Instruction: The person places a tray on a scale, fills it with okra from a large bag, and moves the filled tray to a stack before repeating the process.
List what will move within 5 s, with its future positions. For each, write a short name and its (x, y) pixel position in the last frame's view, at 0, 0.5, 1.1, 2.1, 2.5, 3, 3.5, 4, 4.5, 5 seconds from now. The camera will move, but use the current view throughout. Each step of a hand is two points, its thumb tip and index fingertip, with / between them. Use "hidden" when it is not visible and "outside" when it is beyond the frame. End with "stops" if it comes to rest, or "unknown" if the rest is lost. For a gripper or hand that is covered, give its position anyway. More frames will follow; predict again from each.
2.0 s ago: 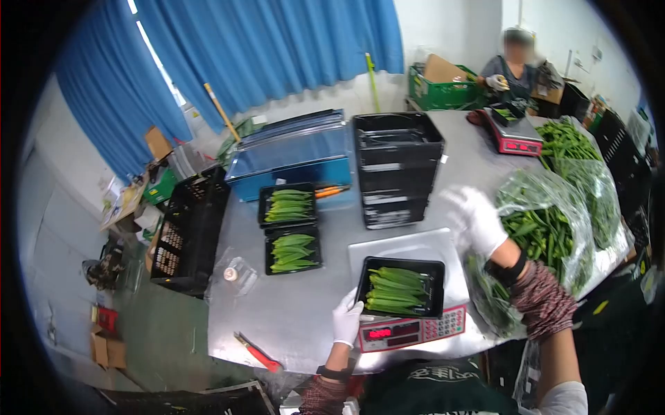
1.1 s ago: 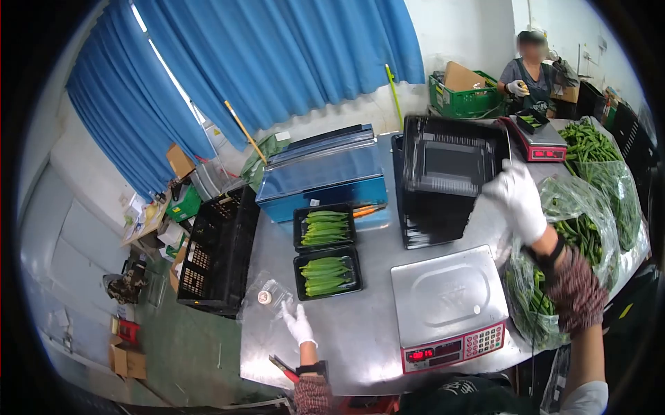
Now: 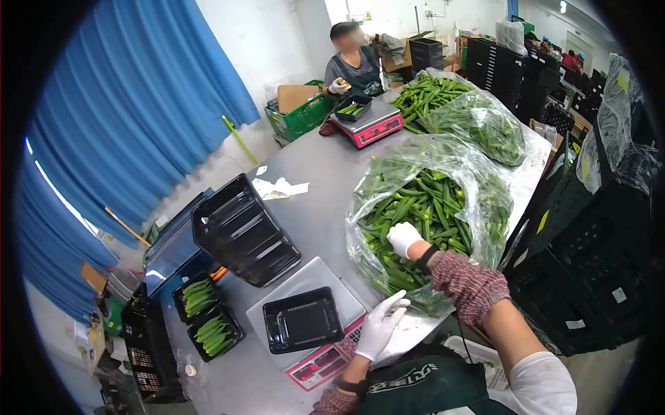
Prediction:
bunch of green okra: hidden hidden (388, 297) (403, 307) (377, 301) (372, 310) (366, 300) (344, 304) (286, 313) (302, 326)
green okra pod: hidden hidden hidden (407, 301) (475, 334) hidden hidden hidden hidden hidden
left hand: (402, 311)/(401, 292) (387, 296)/(393, 287) (369, 284)/(386, 276) (390, 295)/(410, 291) (378, 300)/(385, 278) (375, 304)/(378, 286) (362, 292)/(368, 278) (329, 298)/(340, 285) (265, 329)/(256, 322) (307, 324)/(297, 310)
right hand: (397, 243)/(394, 240) (394, 229)/(390, 227) (405, 299)/(380, 285) (421, 301)/(398, 285) (486, 326)/(476, 319) (422, 256)/(421, 250) (395, 281)/(389, 271) (365, 303)/(350, 279) (303, 324)/(282, 299) (403, 219)/(398, 208)

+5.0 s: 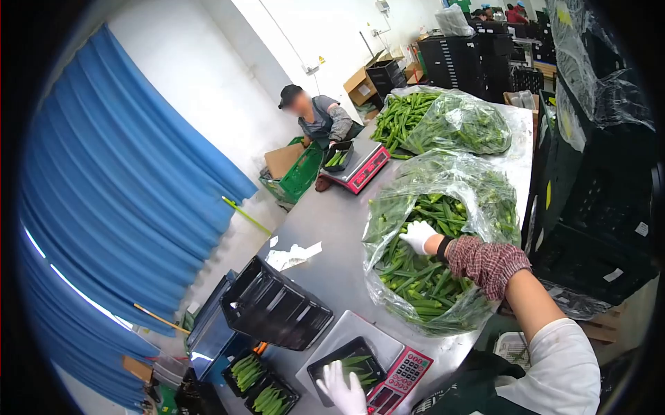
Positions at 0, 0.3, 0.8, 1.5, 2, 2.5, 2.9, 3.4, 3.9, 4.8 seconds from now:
bunch of green okra: hidden hidden hidden (440, 356) (417, 352) (385, 352) (365, 357) (393, 343) (418, 349) (403, 340)
left hand: (352, 373)/(339, 363) (388, 363)/(382, 350) (427, 341)/(422, 325) (449, 356)/(446, 330) (426, 361)/(427, 327) (397, 358)/(385, 329) (379, 367)/(368, 334) (407, 362)/(402, 332) (431, 351)/(427, 327) (398, 340)/(408, 328)
right hand: (414, 250)/(406, 241) (404, 252)/(391, 232) (443, 272)/(423, 265) (437, 341)/(422, 341) (418, 331)/(405, 326) (427, 351)/(413, 330) (397, 348)/(387, 341) (404, 349)/(400, 334) (528, 324)/(525, 308) (406, 317)/(400, 311)

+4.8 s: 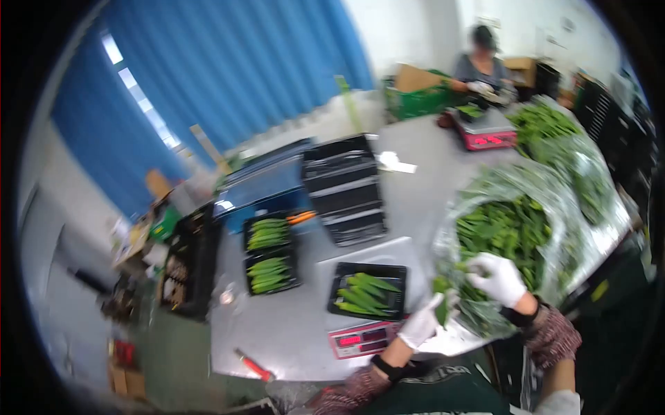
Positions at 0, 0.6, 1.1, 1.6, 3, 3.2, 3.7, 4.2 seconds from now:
bunch of green okra: (443, 299) (427, 308) (425, 310) (426, 300) (366, 292) stops
left hand: (439, 295)/(452, 292) (421, 293)/(439, 287) (427, 298)/(445, 290) (420, 284)/(440, 275) (366, 297)/(364, 279) (392, 301)/(389, 279) (439, 302)/(447, 295) (444, 290)/(455, 280)
right hand: (470, 280)/(469, 270) (503, 263)/(503, 257) (501, 261)/(496, 248) (506, 266)/(504, 258) (440, 271)/(439, 265) (497, 254)/(495, 250) (473, 288)/(472, 271) (485, 273)/(496, 246)

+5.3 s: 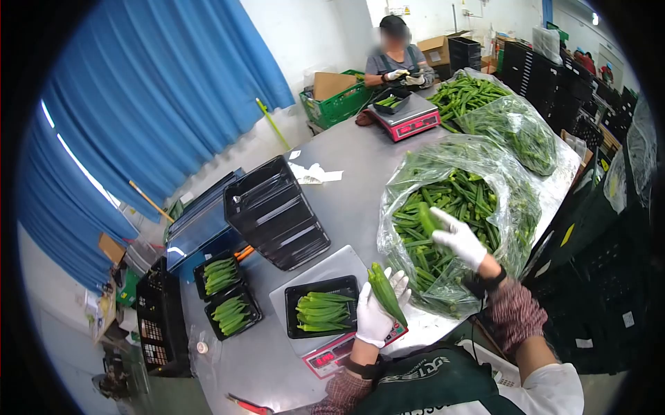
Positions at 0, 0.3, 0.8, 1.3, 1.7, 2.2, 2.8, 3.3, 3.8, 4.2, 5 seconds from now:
bunch of green okra: (387, 295) (374, 295) (342, 311) (263, 353) (261, 342) (275, 330) (262, 339) (271, 333) (264, 340) (295, 330) (259, 342)
green okra pod: hidden hidden hidden hidden hidden hidden hidden (319, 290) (313, 293) (362, 301) hidden
left hand: (367, 283)/(391, 268) (359, 289)/(375, 271) (337, 309)/(344, 295) (259, 345)/(254, 331) (265, 335)/(258, 324) (286, 333)/(273, 322) (270, 332)/(259, 320) (279, 332)/(274, 328) (253, 339)/(260, 322) (287, 325)/(292, 312) (261, 331)/(256, 321)
right hand: (434, 237)/(434, 213) (394, 285)/(392, 258) (357, 315)/(346, 287) (325, 301)/(314, 289) (354, 287)/(345, 273) (336, 299)/(329, 291) (346, 295)/(348, 283) (357, 301)/(366, 293) (327, 298)/(325, 288) (373, 313)/(369, 306) (320, 300)/(316, 291)

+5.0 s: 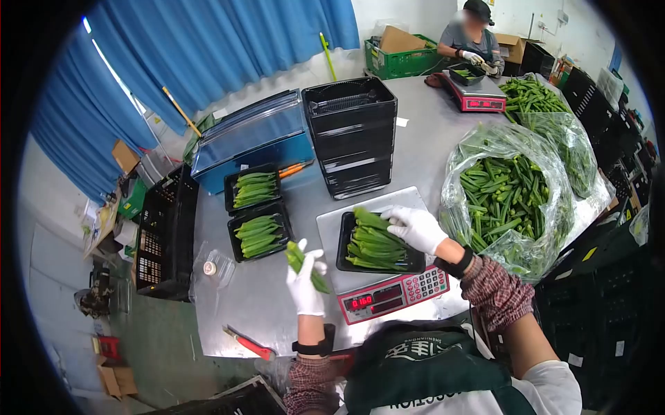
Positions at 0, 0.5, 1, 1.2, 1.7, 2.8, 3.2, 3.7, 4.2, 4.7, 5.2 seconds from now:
black plastic tray: (380, 244) (380, 244) (380, 244) (380, 244) (380, 244) (362, 254) (363, 254) (280, 278) stops
black plastic tray: hidden (349, 98) (349, 98) (349, 98) (349, 98) (349, 98) (346, 97) (343, 209) (382, 243) stops
bunch of green okra: (306, 268) (316, 253) (332, 250) (334, 249) (320, 248) (301, 264) (302, 268) (245, 314) (236, 302) (393, 251) (419, 248)
left hand: (314, 254)/(307, 242) (331, 252)/(320, 238) (342, 257)/(328, 237) (345, 255)/(331, 238) (336, 253)/(323, 238) (319, 266)/(310, 255) (322, 272)/(317, 264) (255, 303)/(250, 298) (248, 293)/(239, 289) (383, 249)/(364, 231) (392, 259)/(384, 241)
right hand: (390, 231)/(387, 221) (412, 220)/(407, 215) (394, 235)/(391, 232) (398, 230)/(393, 229) (428, 187)/(423, 180) (372, 118)/(365, 105) (370, 108)/(370, 104) (392, 215)/(386, 214) (397, 294)/(389, 269) (405, 263)/(399, 255) (487, 193)/(486, 188)

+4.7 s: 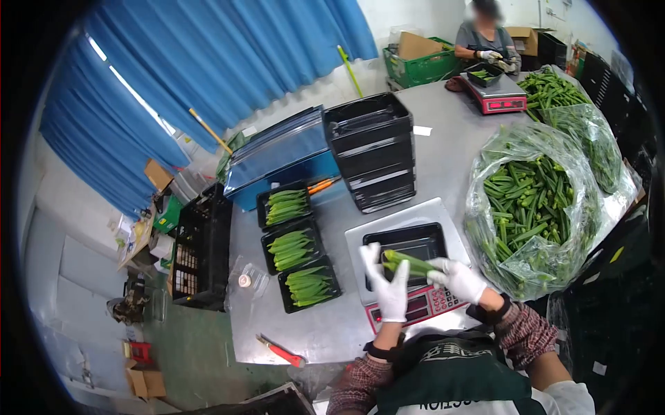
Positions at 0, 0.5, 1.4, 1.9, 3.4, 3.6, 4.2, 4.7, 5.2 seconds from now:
bunch of green okra: (409, 266) (400, 276) stops
bunch of green okra: hidden hidden (533, 204) (476, 256) (485, 260) (486, 255) (481, 253) (492, 262) (441, 275)
left hand: (403, 263)/(385, 246) (415, 271)/(408, 254) (516, 234)/(519, 226) (471, 225)/(473, 215) (473, 232)/(483, 228) (483, 238)/(483, 223) (472, 229)/(480, 221) (484, 235)/(499, 229) (430, 254)/(439, 238)
right hand: (426, 276)/(420, 268) (509, 200)/(508, 194) (549, 209)/(546, 200) (519, 228)/(506, 211) (489, 204)/(486, 188) (515, 188)/(512, 185) (509, 174)/(512, 176) (511, 228)/(500, 212) (459, 252)/(440, 243)

